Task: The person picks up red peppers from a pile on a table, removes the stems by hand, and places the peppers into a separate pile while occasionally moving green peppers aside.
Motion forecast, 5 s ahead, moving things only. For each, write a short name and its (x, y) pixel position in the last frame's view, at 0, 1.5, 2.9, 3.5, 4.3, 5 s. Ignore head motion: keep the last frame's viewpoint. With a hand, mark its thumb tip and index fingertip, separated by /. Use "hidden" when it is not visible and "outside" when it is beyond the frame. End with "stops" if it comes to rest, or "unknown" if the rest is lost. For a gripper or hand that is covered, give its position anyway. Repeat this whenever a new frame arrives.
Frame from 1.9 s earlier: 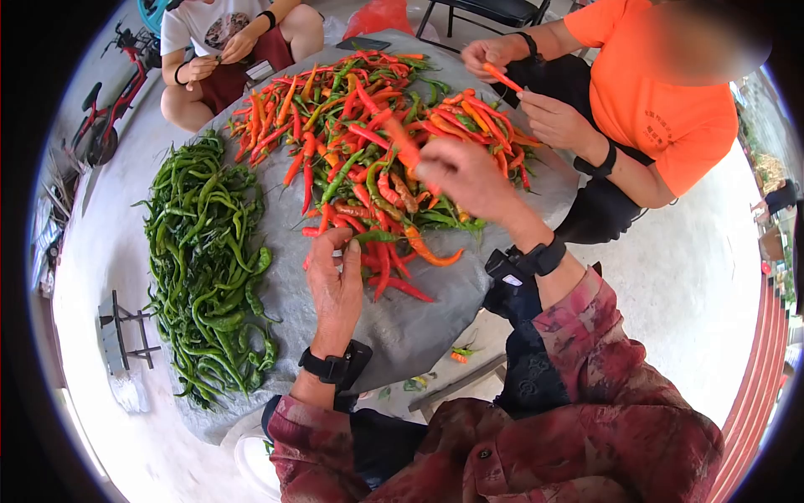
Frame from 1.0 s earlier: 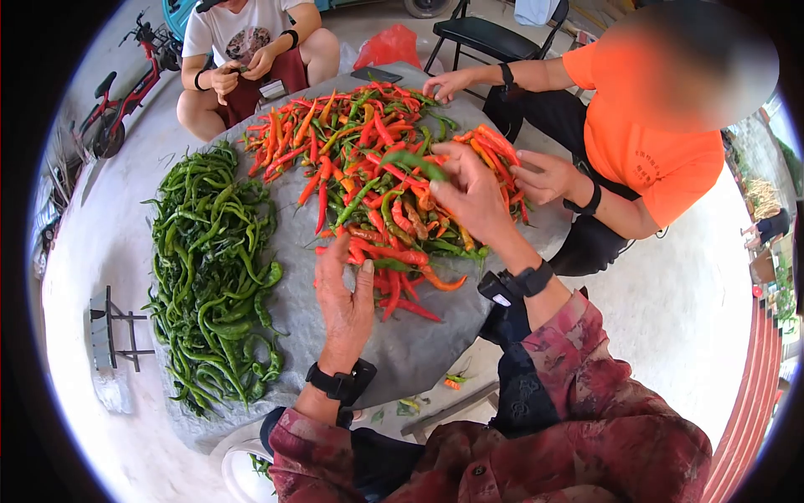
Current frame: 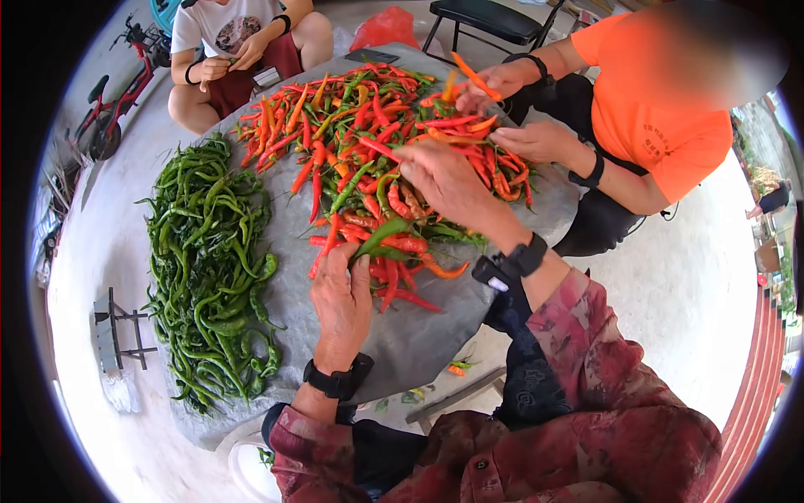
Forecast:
green pepper: (381, 235) (395, 251) stops
tapered red pepper: (379, 148) (330, 216) (370, 227) stops
long orange-red pepper: hidden (394, 177) (354, 250) (353, 254) (371, 229) (371, 229)
slender orange pepper: hidden hidden hidden hidden (441, 159) (350, 219)
left hand: (363, 260)/(357, 250) (328, 248)/(323, 246) (353, 249)/(358, 238) (330, 240)/(343, 240) (339, 243)/(330, 221) (348, 248)/(355, 242)
right hand: (406, 173)/(401, 157) (425, 185)/(434, 182) (379, 270)/(384, 259) (462, 191)/(461, 185) (467, 161)/(472, 160) (463, 197)/(473, 176)

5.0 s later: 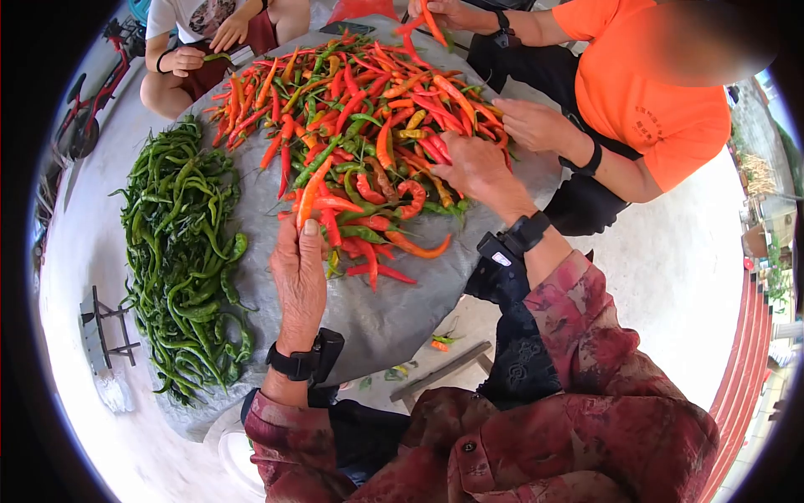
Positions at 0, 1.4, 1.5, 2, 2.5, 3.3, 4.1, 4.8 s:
plump red pepper: (437, 148) (330, 229) (322, 233) (340, 224) stops
long red pepper: hidden hidden hidden hidden (357, 164) (370, 234) stops
left hand: (312, 222)/(320, 216) (343, 234)/(332, 216) (331, 234)/(327, 220) (312, 226)/(321, 220) (332, 228)/(324, 205) (303, 219)/(314, 223) (315, 225)/(324, 222) (321, 227)/(301, 193)
right hand: (438, 166)/(448, 144) (364, 211)/(370, 219) (359, 223)/(364, 226) (381, 218)/(387, 199) (383, 179)/(386, 167) (389, 166)/(394, 165) (384, 213)/(397, 201) (420, 163)/(423, 145)

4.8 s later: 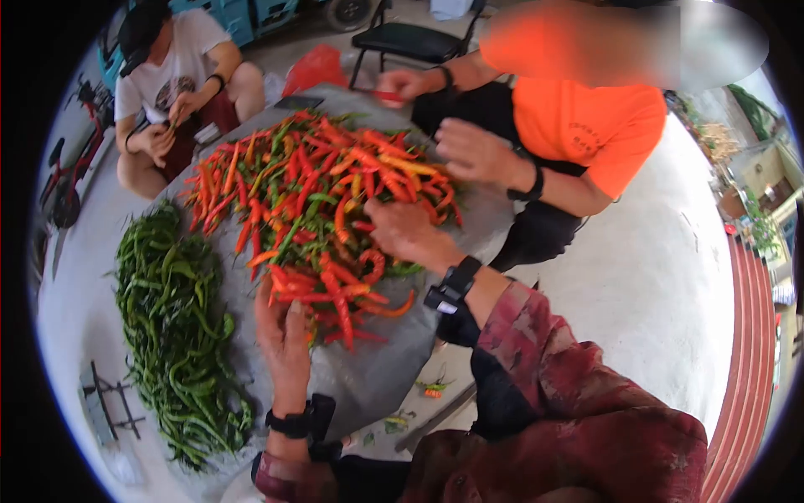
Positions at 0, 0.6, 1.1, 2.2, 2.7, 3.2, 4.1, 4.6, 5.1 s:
curved red pepper: hidden (339, 231) (354, 236) (306, 300) (306, 300) (306, 300) hidden hidden hidden
long orange pepper: hidden hidden hidden hidden (363, 250) (300, 292) (305, 302) stops
pointed orange-red pepper: hidden hidden hidden hidden hidden (340, 226) (332, 231) (328, 258) (385, 271)
left hand: (295, 304)/(274, 276) (283, 300)/(262, 278) (283, 304)/(258, 282) (282, 303)/(255, 281) (296, 305)/(278, 283) (296, 299)/(278, 274) (292, 310)/(283, 290) (300, 311)/(296, 296) (298, 326)/(293, 309)
right hand: (375, 232)/(375, 215) (351, 215)/(369, 225) (343, 290)/(354, 270) (330, 281)/(319, 232) (333, 237)/(338, 223) (328, 238)/(330, 230) (319, 249)/(334, 251) (338, 270)/(348, 262) (402, 276)/(391, 248)

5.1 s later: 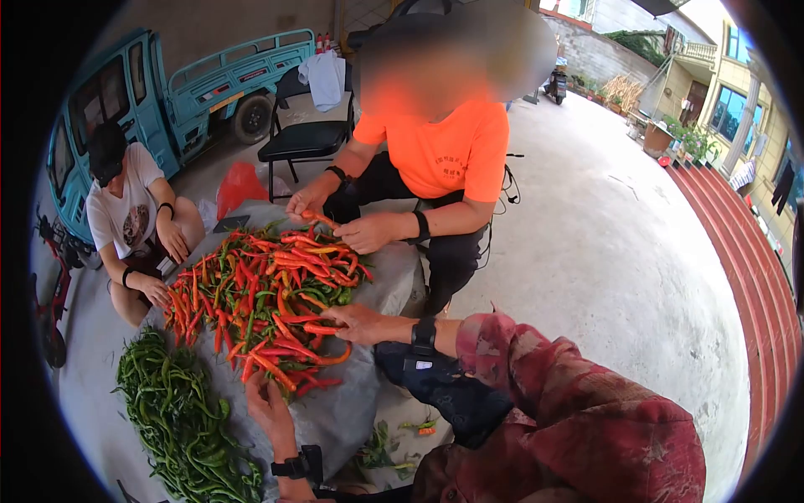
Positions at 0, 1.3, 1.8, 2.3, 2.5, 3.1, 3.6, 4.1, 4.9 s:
pointed orange-red pepper: (320, 329) (306, 324) (299, 319) (302, 326) (296, 329) stops
left hand: (270, 384)/(263, 373) (274, 383)/(269, 375) (273, 377)/(268, 370) (277, 376)/(271, 367) (278, 377)/(272, 367) (289, 377)/(284, 370) stops
right hand: (333, 330)/(319, 312) (318, 326)/(315, 322) (319, 320)/(308, 311) (315, 335)/(309, 323) (315, 340)/(311, 325) (323, 353)/(313, 334) (317, 356)/(315, 343) (325, 353)/(319, 342) (249, 293)/(243, 290)

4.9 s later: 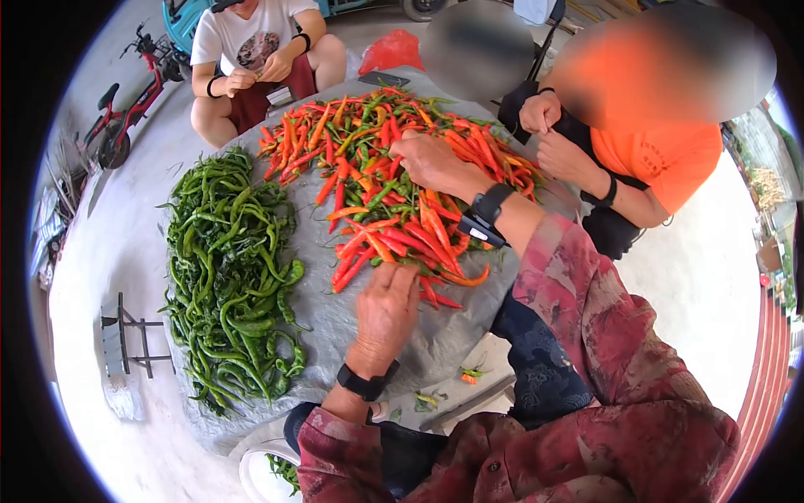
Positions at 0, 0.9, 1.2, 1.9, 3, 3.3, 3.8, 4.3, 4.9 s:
bright red pepper: (396, 163) (426, 184) (411, 223) (413, 214) hidden hidden hidden hidden hidden
thick red pepper: hidden hidden hidden hidden (365, 149) (406, 173) (375, 239) (391, 210) (457, 181)
left hand: (415, 282)/(415, 269) (406, 272)/(403, 260) (400, 256)/(392, 239) (388, 254)/(391, 250) (363, 193)/(350, 177) (399, 193)/(391, 173) (388, 244)/(374, 231) (387, 246)/(376, 219) unknown
right hand: (402, 159)/(395, 152) (447, 164)/(438, 164) (414, 199)/(415, 199) (410, 211)/(413, 228) (426, 227)/(436, 216) (423, 207)/(432, 202) (398, 251)/(385, 236) (405, 225)/(402, 211) (451, 201)/(453, 199)

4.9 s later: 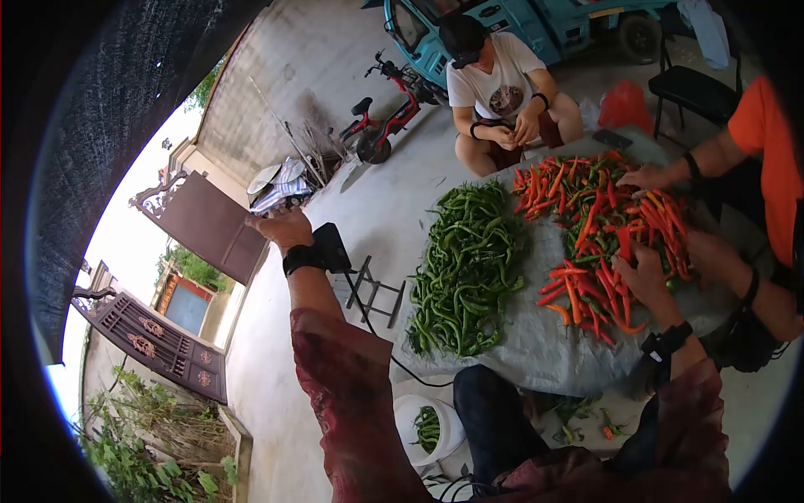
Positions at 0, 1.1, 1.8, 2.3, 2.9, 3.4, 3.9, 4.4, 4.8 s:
thick red pepper: (624, 244) (622, 259) (618, 267) (618, 265) (616, 254) (608, 249) (616, 238) (596, 245) (592, 256)
left hand: (246, 220)/(263, 211) (313, 178)/(312, 165) (348, 93)/(391, 94) (546, 153)/(543, 140) (591, 288)/(591, 277) (587, 287)/(588, 285) (588, 290)/(588, 283) (589, 292)/(586, 294) (590, 290)/(588, 293)
right hand: (616, 258)/(621, 257) (618, 274)/(623, 268) (614, 284)/(626, 276) (617, 284)/(629, 277) (608, 265)/(615, 268) (594, 264)/(604, 264) (607, 257)/(612, 237) (594, 263)/(600, 270) (591, 273)/(592, 272)

